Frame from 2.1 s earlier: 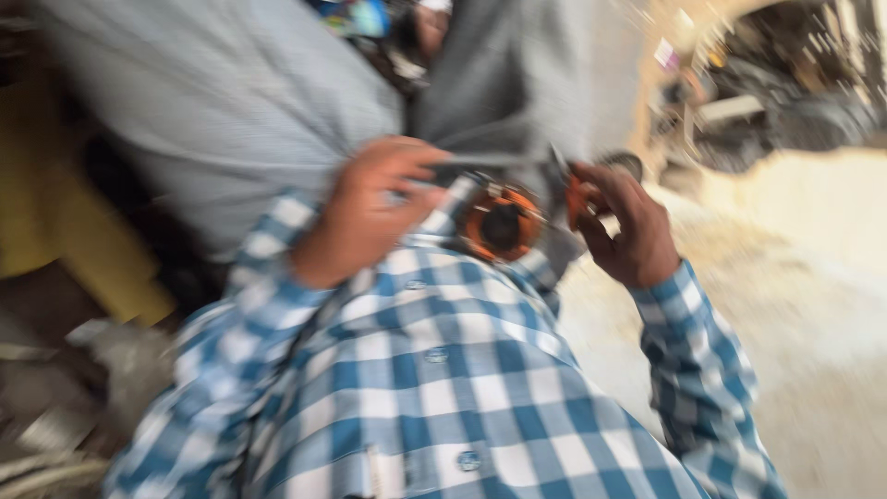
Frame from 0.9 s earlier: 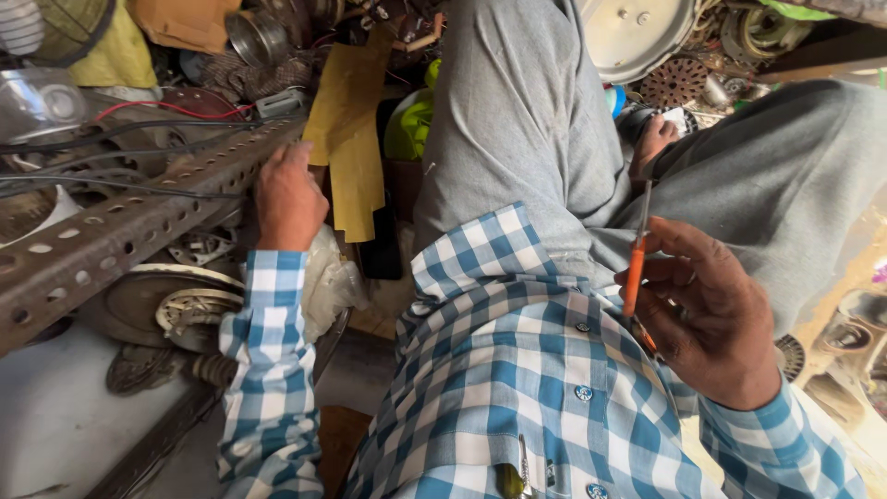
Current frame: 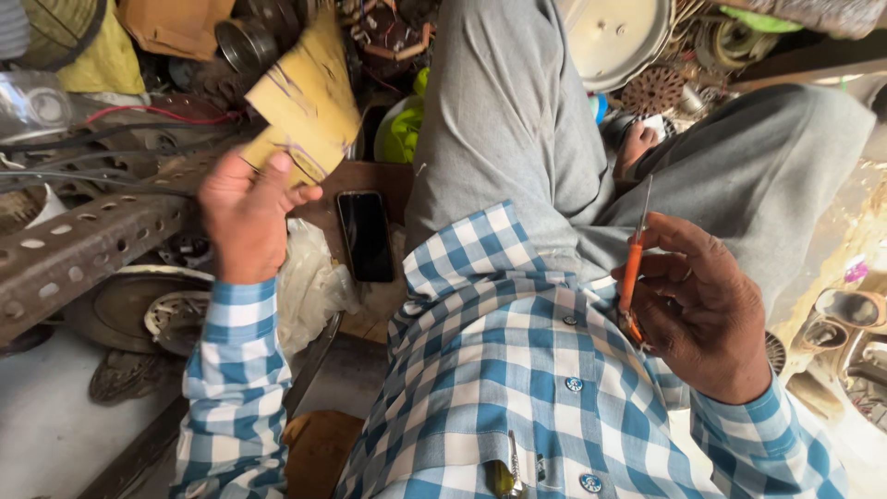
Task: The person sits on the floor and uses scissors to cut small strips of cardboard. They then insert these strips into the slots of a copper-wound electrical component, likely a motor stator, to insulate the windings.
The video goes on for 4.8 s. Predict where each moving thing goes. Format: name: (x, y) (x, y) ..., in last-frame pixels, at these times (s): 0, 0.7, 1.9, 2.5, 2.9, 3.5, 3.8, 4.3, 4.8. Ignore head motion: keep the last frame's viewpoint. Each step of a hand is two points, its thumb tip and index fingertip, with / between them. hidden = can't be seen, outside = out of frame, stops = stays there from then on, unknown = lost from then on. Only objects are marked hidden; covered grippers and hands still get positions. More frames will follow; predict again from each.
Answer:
orange-handled scissors: (635, 252) (554, 306) (494, 270) (494, 268) (497, 267) (493, 267) (547, 282) (759, 266) (747, 255)
large yellow-brown cardboard sheet: (305, 108) (447, 105) (428, 101) (431, 132) (428, 134) (415, 152) (384, 105) stops
small yellow cardboard strip: hidden hidden hidden hidden hidden (465, 241) (432, 220) (596, 241) (620, 254)
left hand: (280, 159)/(288, 148) (464, 197)/(477, 159) (454, 191)/(457, 167) (465, 210)/(464, 187) (464, 218)/(463, 197) (461, 232)/(461, 215) (427, 220)/(429, 204) (604, 246)/(614, 235) (646, 260)/(652, 256)
right hand: (636, 295)/(653, 222) (571, 360)/(544, 288) (507, 315)/(481, 254) (507, 313)/(482, 256) (507, 314)/(481, 261) (504, 310)/(482, 255) (558, 308)/(547, 256) (739, 289)/(744, 293) (748, 287)/(761, 254)

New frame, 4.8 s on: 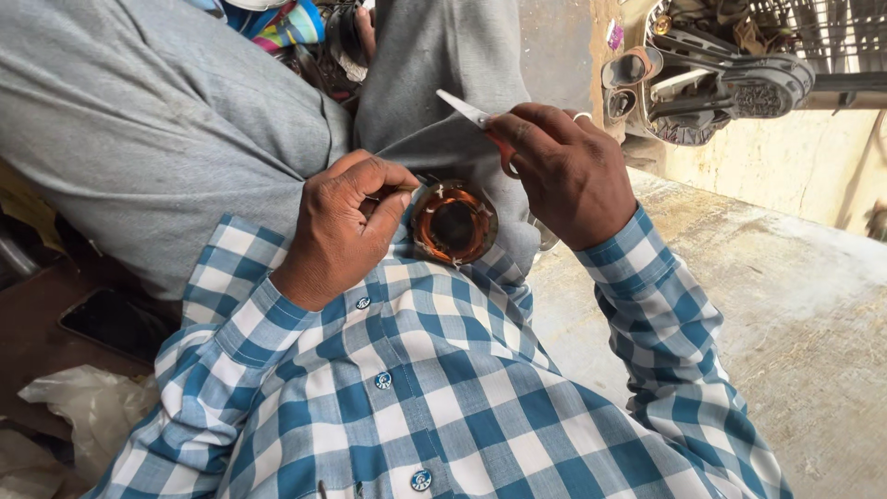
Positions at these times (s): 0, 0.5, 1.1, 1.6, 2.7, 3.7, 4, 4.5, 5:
small yellow cardboard strip: (375, 206) (410, 198) hidden hidden (480, 190) (509, 202) (512, 208) (511, 208) (504, 209)
copper-wound motor stator: (453, 223) (455, 223) (477, 231) (476, 220) (489, 225) stops
left hand: (407, 193)/(408, 186) (414, 198)/(412, 189) (436, 209)/(443, 201) (445, 240)/(453, 229) (470, 193)/(473, 179) (491, 201)/(508, 188) (498, 205)/(516, 189) (499, 207)/(516, 191) (492, 215)/(503, 190)
right hand: (505, 158)/(491, 123) (462, 227)/(477, 181) (498, 231)/(499, 194) (475, 232)/(472, 205) (477, 217)/(494, 205) (497, 237)/(519, 210) (499, 246)/(520, 217) (507, 234)/(518, 210) (501, 232)/(513, 201)

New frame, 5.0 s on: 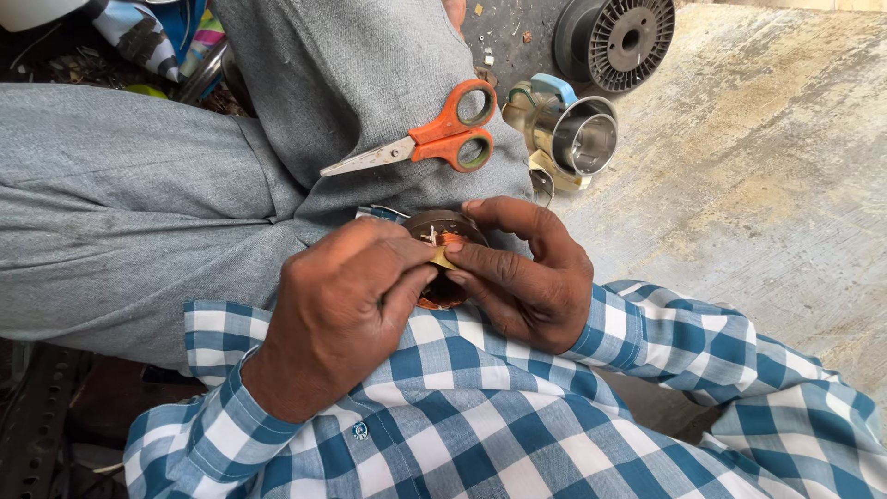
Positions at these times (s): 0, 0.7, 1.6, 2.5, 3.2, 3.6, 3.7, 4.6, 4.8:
small yellow cardboard strip: (442, 259) (447, 260) (455, 257) (450, 260) (444, 265) (441, 271) (446, 260) (468, 248) (467, 232)
copper-wound motor stator: (443, 258) (440, 261) (441, 260) (439, 262) (445, 259) (436, 249) (438, 239) (449, 262) (452, 252)
left hand: (428, 274)/(428, 246) (445, 274)/(433, 262) (426, 266)/(445, 254) (424, 266)/(440, 254) (438, 262)/(422, 254) (430, 290)/(430, 276) (429, 284)/(428, 270) (444, 242)/(439, 232) (446, 223)/(428, 228)
right hand: (453, 279)/(450, 247) (465, 279)/(462, 259) (471, 257)/(460, 221) (471, 265)/(463, 237) (460, 280)/(462, 253) (448, 302)/(447, 274) (448, 293)/(455, 262) (495, 268)/(488, 238) (490, 244)/(486, 224)

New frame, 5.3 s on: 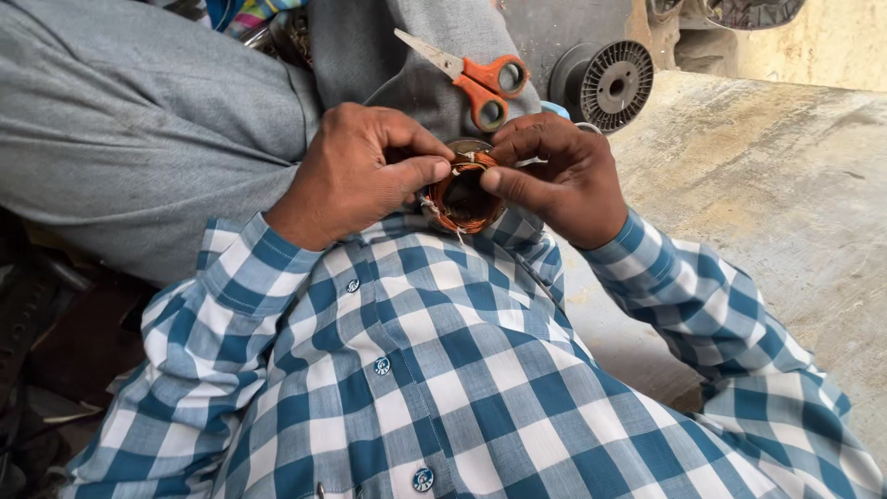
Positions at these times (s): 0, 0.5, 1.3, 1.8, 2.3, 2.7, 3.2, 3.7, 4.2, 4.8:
copper-wound motor stator: (466, 190) (467, 190) (477, 188) (481, 191) (451, 188) (443, 195) (445, 190) (447, 185) (455, 180) (463, 179)
left hand: (442, 165)/(444, 159) (459, 189)/(460, 160) (471, 186)/(463, 178) (474, 200)/(449, 204) (427, 190)/(439, 169) (407, 173)/(418, 141) (437, 208)/(407, 203) (424, 201)/(403, 203) (415, 201)/(414, 183) (429, 204)/(433, 193)
right hand: (494, 178)/(498, 162) (485, 176)/(492, 167) (502, 193)/(492, 163) (488, 211)/(488, 168) (494, 194)/(482, 165) (466, 173)/(461, 150) (465, 168)/(455, 141) (470, 168)/(448, 135) (455, 187)/(427, 170) (464, 174)/(433, 164)

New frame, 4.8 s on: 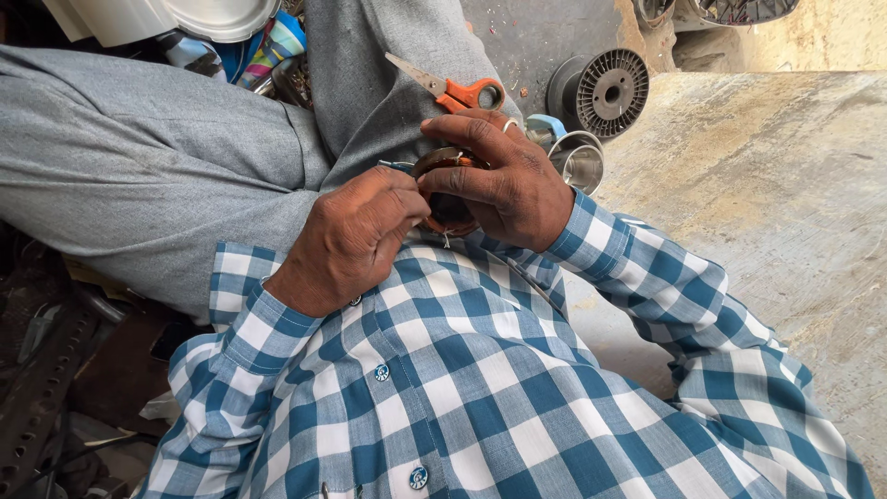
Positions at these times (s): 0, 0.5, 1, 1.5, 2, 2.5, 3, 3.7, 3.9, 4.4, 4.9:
left hand: (420, 218)/(423, 207) (425, 207)/(419, 201) (418, 195)/(407, 151) (412, 193)/(386, 154) (413, 182)/(404, 141) (405, 192)/(380, 129) (411, 176)/(398, 141) (391, 215)/(381, 147) (403, 221)/(385, 147) (402, 193)/(396, 164) (445, 198)/(418, 199)
right hand: (454, 189)/(422, 180) (431, 227)/(426, 187) (433, 218)/(430, 182) (429, 216)/(428, 183) (427, 217)/(427, 182) (428, 215)/(427, 182) (425, 214)/(426, 180) (425, 212)/(427, 177) (423, 212)/(425, 176) (452, 201)/(426, 183) (464, 184)/(468, 161)

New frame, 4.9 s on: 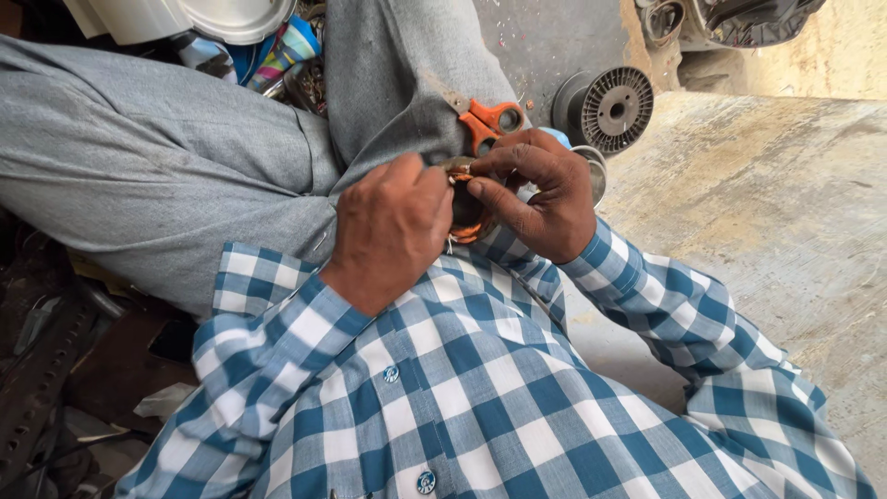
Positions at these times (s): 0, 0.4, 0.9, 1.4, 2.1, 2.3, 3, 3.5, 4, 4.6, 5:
small yellow cardboard strip: hidden hidden (473, 179) (479, 182) (474, 184) (478, 178) (470, 201) (468, 197) (471, 189) (483, 184) hidden
copper-wound motor stator: (464, 202) (459, 202) (462, 196) (472, 195) (466, 197) (473, 192) (470, 173) (468, 169) (467, 162) (471, 194) (455, 208)
left hand: (454, 201)/(428, 202) (454, 193)/(434, 173) (456, 171)/(459, 157) (469, 172)/(479, 157) (452, 167)/(466, 147) (456, 194)/(466, 150) (453, 214)/(465, 180) (450, 193)/(474, 172) (451, 188)/(480, 162) (469, 175)/(475, 159) (457, 180)/(459, 169)
right hand: (474, 188)/(479, 166) (482, 192)/(482, 174) (497, 200)/(494, 171) (497, 198)/(497, 187) (509, 191)/(504, 187) (516, 188)/(508, 177) (478, 225)/(498, 187) (472, 219)/(493, 185) (477, 217)/(486, 176) (495, 210)/(494, 182) (482, 211)/(484, 200)

